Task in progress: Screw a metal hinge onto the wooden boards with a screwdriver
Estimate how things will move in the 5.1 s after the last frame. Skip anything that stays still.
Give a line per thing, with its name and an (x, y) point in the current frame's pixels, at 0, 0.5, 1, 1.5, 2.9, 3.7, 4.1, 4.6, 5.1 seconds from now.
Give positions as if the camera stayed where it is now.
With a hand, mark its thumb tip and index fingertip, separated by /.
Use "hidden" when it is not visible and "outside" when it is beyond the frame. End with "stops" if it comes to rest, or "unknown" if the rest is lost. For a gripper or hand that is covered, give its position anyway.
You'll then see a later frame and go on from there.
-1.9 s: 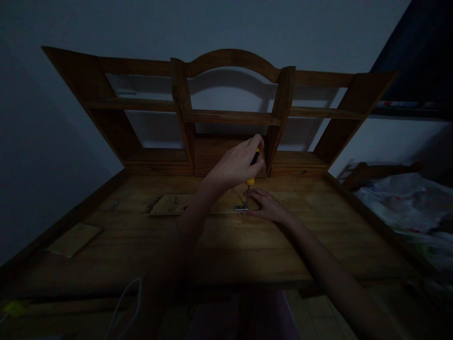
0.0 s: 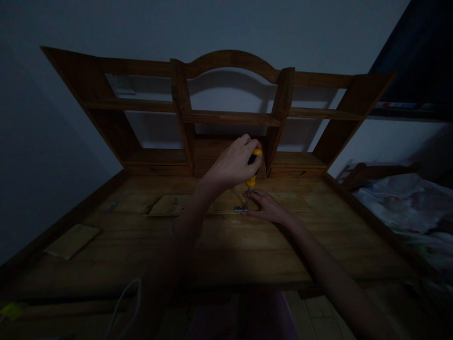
left hand: (259, 157)/(263, 152) (249, 157)/(265, 154) (265, 161)/(265, 149) (255, 160)/(264, 156) (258, 152)/(256, 151) (260, 159)/(269, 155) (263, 160)/(260, 147) (256, 160)/(264, 151) (257, 161)/(264, 152)

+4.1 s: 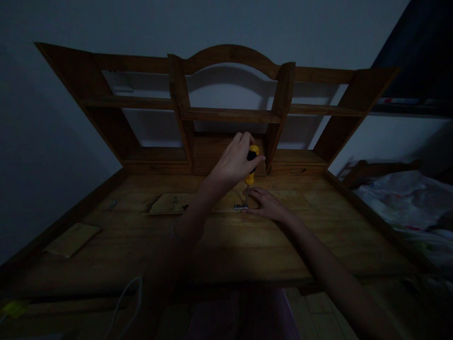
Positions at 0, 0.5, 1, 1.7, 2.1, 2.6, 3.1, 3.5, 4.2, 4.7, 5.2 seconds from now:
left hand: (263, 157)/(260, 144) (256, 158)/(264, 148) (257, 158)/(264, 149) (261, 158)/(263, 152) (264, 160)/(264, 149) (268, 157)/(264, 149) (255, 157)/(264, 150) (265, 157)/(263, 146) (264, 159)/(266, 150) (257, 159)/(265, 149) (270, 163)/(268, 156)

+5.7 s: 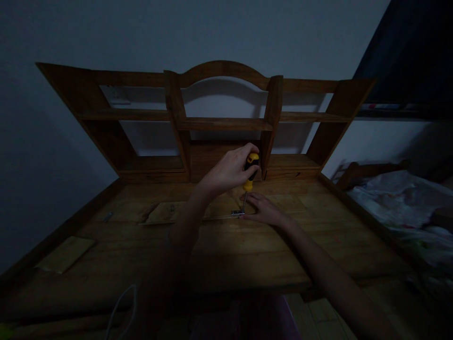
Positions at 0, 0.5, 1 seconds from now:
left hand: (255, 168)/(260, 155) (243, 169)/(259, 161) (246, 164)/(259, 156)

